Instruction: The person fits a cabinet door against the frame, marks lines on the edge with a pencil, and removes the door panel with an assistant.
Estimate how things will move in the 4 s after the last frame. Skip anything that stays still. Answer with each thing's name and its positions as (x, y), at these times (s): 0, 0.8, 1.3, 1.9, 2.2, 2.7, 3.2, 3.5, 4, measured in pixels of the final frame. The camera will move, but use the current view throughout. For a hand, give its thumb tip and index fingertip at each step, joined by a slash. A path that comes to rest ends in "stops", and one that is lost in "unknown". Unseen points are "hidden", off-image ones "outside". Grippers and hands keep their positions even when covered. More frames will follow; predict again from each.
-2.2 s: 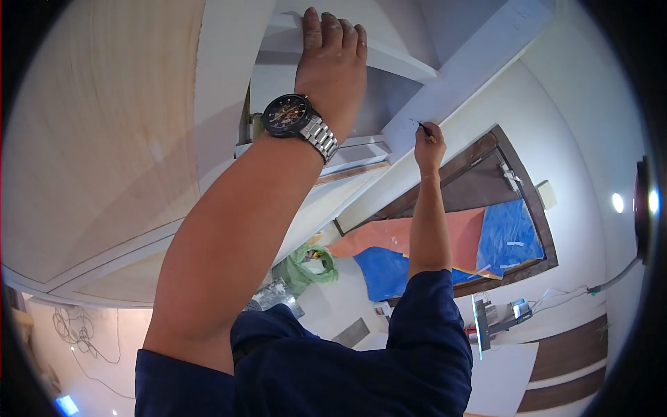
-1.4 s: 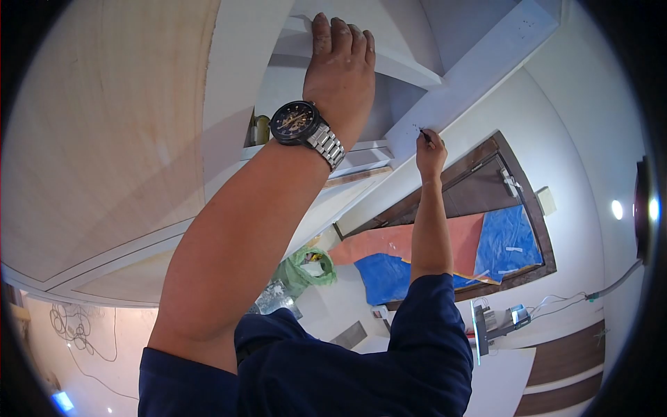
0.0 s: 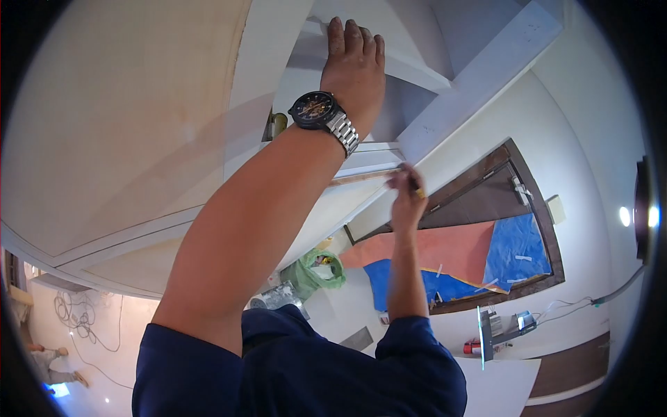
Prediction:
black pencil: (414, 183) (204, 301) outside (233, 407) (247, 412) (213, 384) (185, 349) (173, 341) (167, 352)
left hand: (368, 67)/(375, 34) (198, 315)/(199, 314) outside (240, 407)/(241, 406) (252, 411)/(253, 410) (214, 383)/(215, 382) (187, 349)/(188, 349) (177, 343)/(178, 343) (173, 353)/(172, 353)
right hand: (403, 175)/(399, 168) (209, 302)/(213, 297) (244, 290)/(247, 287) (204, 309)/(204, 305) (201, 318)/(200, 313) (99, 315)/(96, 311) (115, 300)/(110, 285) (124, 300)/(118, 286) (125, 295)/(118, 284)

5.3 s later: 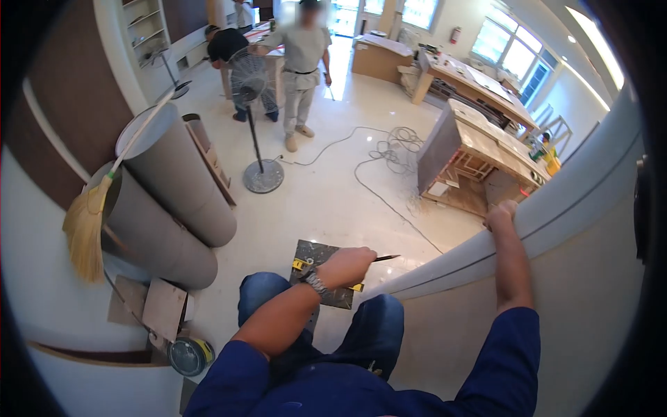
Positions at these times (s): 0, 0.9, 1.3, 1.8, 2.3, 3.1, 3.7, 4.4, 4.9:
black pencil: (381, 259) (387, 263) (391, 265) (389, 263) (389, 265) (389, 267) (388, 266) (383, 274) (385, 273)

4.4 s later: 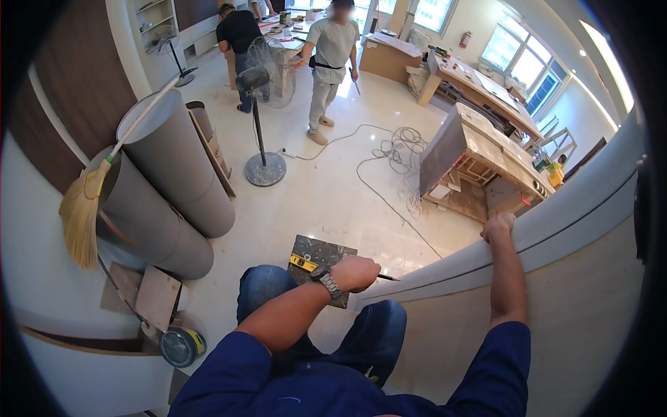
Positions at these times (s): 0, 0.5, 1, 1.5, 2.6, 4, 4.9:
black pencil: (384, 276) (386, 275) (389, 274) (396, 251) (384, 253) (391, 251) (388, 263)
left hand: (364, 279)/(365, 275) (365, 276)/(369, 271) (373, 277)/(372, 273) (381, 270)/(398, 253) (398, 277)/(386, 267) (387, 275)/(384, 273) (390, 282)/(385, 279)

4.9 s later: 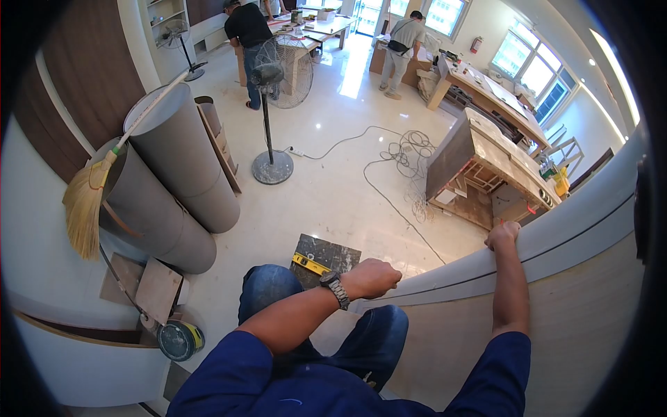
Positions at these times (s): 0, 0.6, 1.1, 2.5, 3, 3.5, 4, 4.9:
black pencil: (393, 267) hidden hidden (427, 230) (418, 222) (414, 215) (390, 207) (419, 240)
left hand: (394, 286)/(389, 282) (392, 284)/(387, 279) (393, 280)/(390, 277) (423, 237)/(424, 232) (407, 218)/(409, 219) (402, 222)/(403, 219) (383, 221)/(383, 215) (410, 248)/(414, 251)
right hand: (490, 243)/(499, 239) (491, 243)/(498, 240) (488, 242)/(497, 240) (447, 237)/(447, 224) (445, 236)/(446, 238) (489, 243)/(499, 240) stops

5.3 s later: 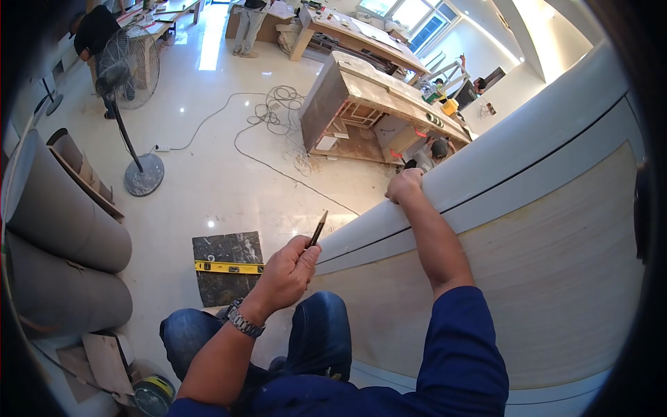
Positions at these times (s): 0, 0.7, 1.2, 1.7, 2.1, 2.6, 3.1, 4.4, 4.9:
black pencil: (316, 234) (319, 246) (308, 253) (316, 248) (314, 255) (320, 259) (320, 259) (323, 269) (322, 270)
left hand: (317, 250)/(318, 258) (318, 253)/(319, 252) (323, 252)/(316, 255) (317, 252)/(317, 254) (311, 262)/(314, 251) (314, 267)/(317, 257) (312, 268)/(314, 258) (315, 278)/(317, 267) (320, 278)/(316, 271)

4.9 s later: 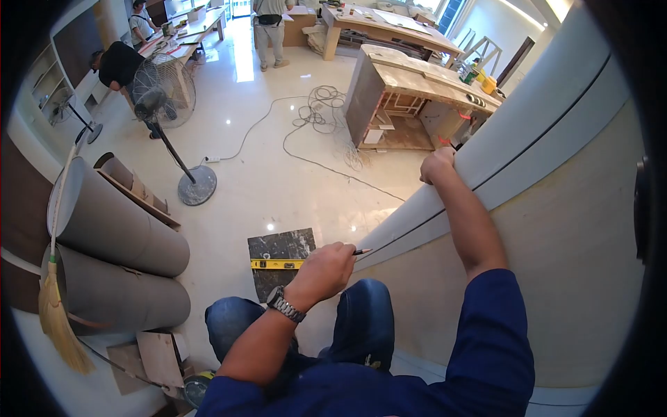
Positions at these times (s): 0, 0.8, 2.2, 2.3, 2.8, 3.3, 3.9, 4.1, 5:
black pencil: (356, 252) (355, 255) (350, 273) (351, 273) (351, 275) (350, 276) (353, 275) (354, 275) (342, 265)
left hand: (354, 260)/(351, 254) (365, 258)/(348, 260) (339, 278)/(342, 276) (339, 279)/(341, 277) (338, 278)/(340, 277) (338, 280)/(340, 279) (339, 279)/(343, 277) (339, 279)/(345, 276) (345, 283)/(342, 279)

